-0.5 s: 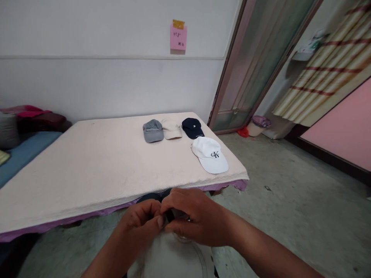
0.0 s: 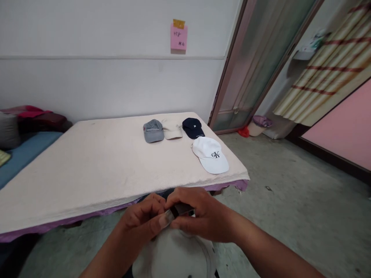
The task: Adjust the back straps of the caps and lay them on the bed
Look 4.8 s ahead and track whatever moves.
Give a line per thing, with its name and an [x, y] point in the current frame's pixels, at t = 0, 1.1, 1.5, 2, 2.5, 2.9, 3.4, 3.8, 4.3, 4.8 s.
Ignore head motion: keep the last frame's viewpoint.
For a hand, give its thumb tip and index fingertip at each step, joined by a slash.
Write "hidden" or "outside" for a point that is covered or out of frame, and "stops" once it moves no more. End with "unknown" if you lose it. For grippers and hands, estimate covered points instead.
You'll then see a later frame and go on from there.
pale mint baseball cap with metal buckle: [173, 253] [178, 258] [177, 257] [177, 256] [174, 256] [174, 257] [175, 259] [173, 263] stops
left hand: [167, 212]/[159, 227] [168, 242]/[173, 219] [158, 243]/[171, 224] [168, 229]/[171, 224] [167, 229]/[168, 227] [166, 226]/[162, 224] [152, 237]/[162, 221] [164, 243]/[163, 230] [161, 244]/[163, 225] [159, 249]/[157, 227]
right hand: [172, 225]/[167, 214] [180, 234]/[169, 221] [180, 225]/[172, 216] [169, 236]/[170, 218] [171, 217]/[168, 214] [169, 220]/[167, 212] [167, 225]/[168, 216] [165, 229]/[167, 220] [165, 225]/[167, 216] [162, 227]/[164, 219]

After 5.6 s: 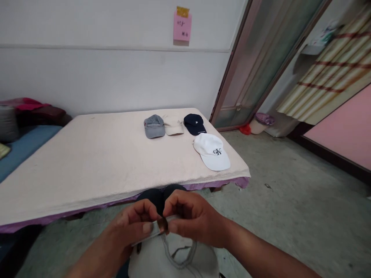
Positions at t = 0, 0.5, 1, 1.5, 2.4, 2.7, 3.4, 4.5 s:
pale mint baseball cap with metal buckle: [173, 256] [173, 259] [173, 260] [172, 259] [176, 263] [176, 265] [173, 263] [155, 238]
left hand: [153, 223]/[154, 218] [156, 221]/[155, 222] [160, 227]/[157, 218] [159, 225]/[158, 223] [159, 238]/[158, 232] [163, 232]/[157, 229] [160, 236]/[152, 229] [135, 206]/[139, 199]
right hand: [167, 230]/[167, 216] [163, 242]/[166, 224] [167, 241]/[166, 223] [167, 235]/[168, 225] [166, 240]/[167, 227] [163, 240]/[167, 227] [159, 236]/[161, 225] [179, 215]/[176, 214]

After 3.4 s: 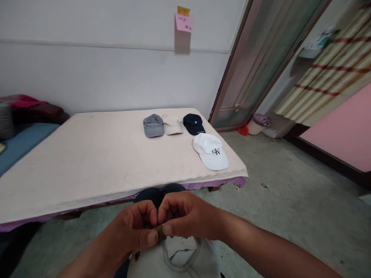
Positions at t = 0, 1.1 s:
pale mint baseball cap with metal buckle: [174, 259] [156, 235]
left hand: [161, 233]/[153, 226] [136, 204]/[140, 197]
right hand: [161, 233]/[161, 223] [180, 213]/[176, 211]

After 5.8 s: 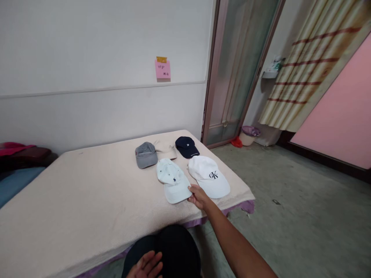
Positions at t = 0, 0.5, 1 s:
right hand: [187, 186]/[185, 185] [190, 189]/[191, 188] [185, 227]/[182, 227]

